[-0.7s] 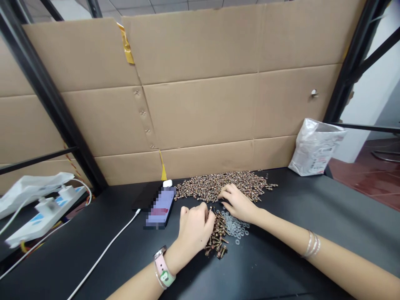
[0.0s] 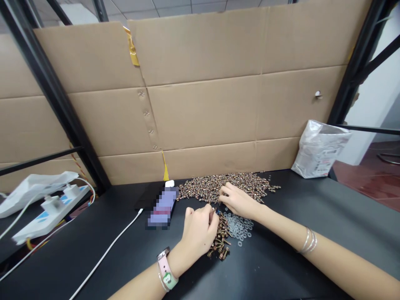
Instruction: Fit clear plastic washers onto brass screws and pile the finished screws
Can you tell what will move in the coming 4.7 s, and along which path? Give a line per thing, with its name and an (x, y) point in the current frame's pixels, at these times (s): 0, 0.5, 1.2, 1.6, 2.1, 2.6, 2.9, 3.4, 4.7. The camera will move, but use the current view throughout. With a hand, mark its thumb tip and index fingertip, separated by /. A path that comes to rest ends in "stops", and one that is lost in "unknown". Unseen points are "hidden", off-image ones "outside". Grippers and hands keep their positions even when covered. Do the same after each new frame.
brass screw: hidden (225, 196) (226, 209) (226, 215) (227, 216) (217, 213) hidden hidden hidden
brass screw: hidden hidden hidden hidden hidden hidden (226, 197) (225, 212) (227, 215)
left hand: (213, 213)/(213, 222) (216, 212)/(215, 218) (223, 213)/(226, 223) (224, 216)/(226, 226) (224, 216)/(225, 226) (217, 214)/(215, 228) (214, 216)/(212, 222) (221, 213)/(220, 222) (224, 214)/(223, 225)
right hand: (225, 201)/(222, 204) (225, 197)/(223, 194) (229, 202)/(228, 210) (224, 209)/(230, 222) (225, 210)/(228, 224) (233, 210)/(232, 209) (229, 200)/(227, 200) (231, 215)/(228, 216) (223, 212)/(231, 225)

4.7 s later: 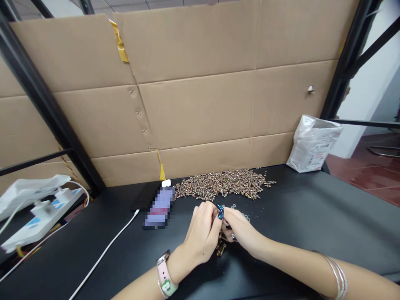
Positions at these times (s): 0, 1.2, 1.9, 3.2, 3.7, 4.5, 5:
brass screw: hidden (238, 197) (228, 207) (223, 216) (221, 214) (216, 209) hidden
left hand: (218, 212)/(217, 223) (212, 214)/(209, 227) (222, 214)/(221, 213) (222, 215)/(219, 227) (218, 212)/(219, 225) (214, 208)/(215, 222) (211, 214)/(206, 223)
right hand: (217, 210)/(225, 223) (242, 200)/(240, 200) (235, 206)/(232, 207) (220, 216)/(229, 226) (221, 212)/(227, 220) (224, 212)/(229, 220) (225, 195)/(223, 193)

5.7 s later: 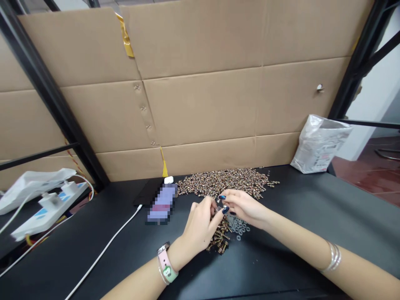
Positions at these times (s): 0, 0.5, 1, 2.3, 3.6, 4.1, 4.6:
brass screw: (221, 203) (224, 210) (222, 204) hidden hidden hidden hidden
brass screw: hidden hidden hidden (225, 207) (224, 208) (219, 206) (203, 199)
left hand: (221, 209)/(217, 213) (224, 213)/(223, 221) (218, 207)/(219, 218) (220, 209)/(222, 218) (220, 206)/(222, 219) (217, 205)/(217, 222) (206, 198)/(199, 215)
right hand: (222, 199)/(222, 199) (222, 202)/(228, 214) (227, 204)/(232, 213) (226, 205)/(228, 211) (226, 209)/(232, 220) (227, 215)/(220, 215) (230, 208)/(228, 210)

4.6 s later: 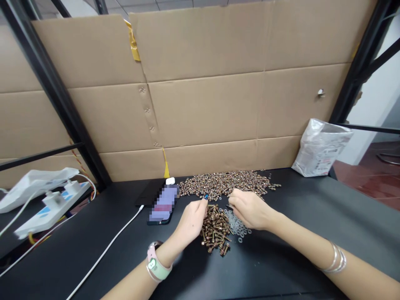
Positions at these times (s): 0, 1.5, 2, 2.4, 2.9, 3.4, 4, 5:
brass screw: hidden (223, 193) (225, 204) (228, 210) (228, 211) (228, 211) (216, 206) hidden
left hand: (210, 199)/(203, 216) (216, 204)/(212, 213) (226, 210)/(221, 216) (226, 213)/(226, 223) (225, 210)/(225, 223) (226, 210)/(226, 221) (217, 205)/(213, 219) (226, 212)/(223, 213)
right hand: (233, 208)/(231, 210) (229, 196)/(224, 192) (227, 203)/(233, 210) (225, 206)/(230, 218) (226, 207)/(232, 218) (226, 207)/(232, 217) (235, 215)/(237, 215) (234, 202)/(231, 200)

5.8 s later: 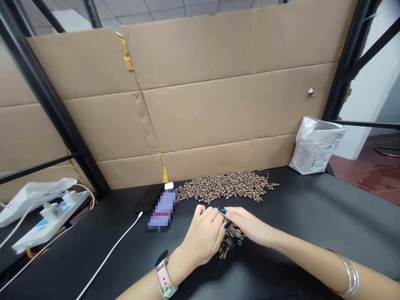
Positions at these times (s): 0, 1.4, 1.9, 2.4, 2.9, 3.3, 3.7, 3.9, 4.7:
brass screw: (224, 217) (225, 214) (226, 217) (224, 214) (225, 214) (217, 213) hidden hidden hidden
left hand: (224, 224)/(224, 229) (225, 219)/(228, 231) (229, 222)/(231, 234) (224, 217)/(226, 233) (225, 218)/(227, 228) (216, 214)/(215, 228) (213, 211)/(210, 224) (214, 212)/(211, 225) (215, 214)/(213, 227)
right hand: (222, 211)/(230, 223) (225, 209)/(232, 224) (225, 210)/(230, 223) (224, 210)/(230, 226) (225, 210)/(230, 225) (231, 212)/(234, 215) (235, 198)/(230, 197) (234, 198)/(232, 200) (233, 206)/(229, 206)

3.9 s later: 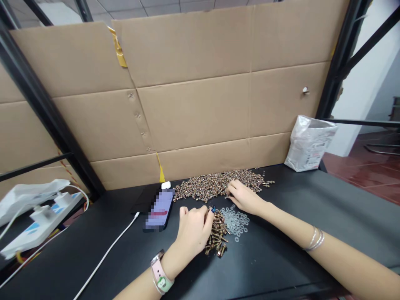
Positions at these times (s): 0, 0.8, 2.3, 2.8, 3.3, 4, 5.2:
brass screw: (226, 195) (224, 202) (221, 212) (220, 212) (215, 210) hidden hidden
brass screw: hidden hidden hidden hidden hidden (206, 198) (211, 210)
left hand: (211, 210)/(208, 223) (212, 212)/(210, 225) (220, 214)/(221, 227) (220, 214)/(221, 228) (213, 210)/(213, 228) (206, 212)/(202, 226) (214, 216)/(208, 219)
right hand: (231, 195)/(228, 197) (230, 203)/(226, 204) (218, 208)/(227, 220) (219, 207)/(227, 220) (225, 207)/(230, 215) (212, 198)/(207, 201) (217, 207)/(214, 208)

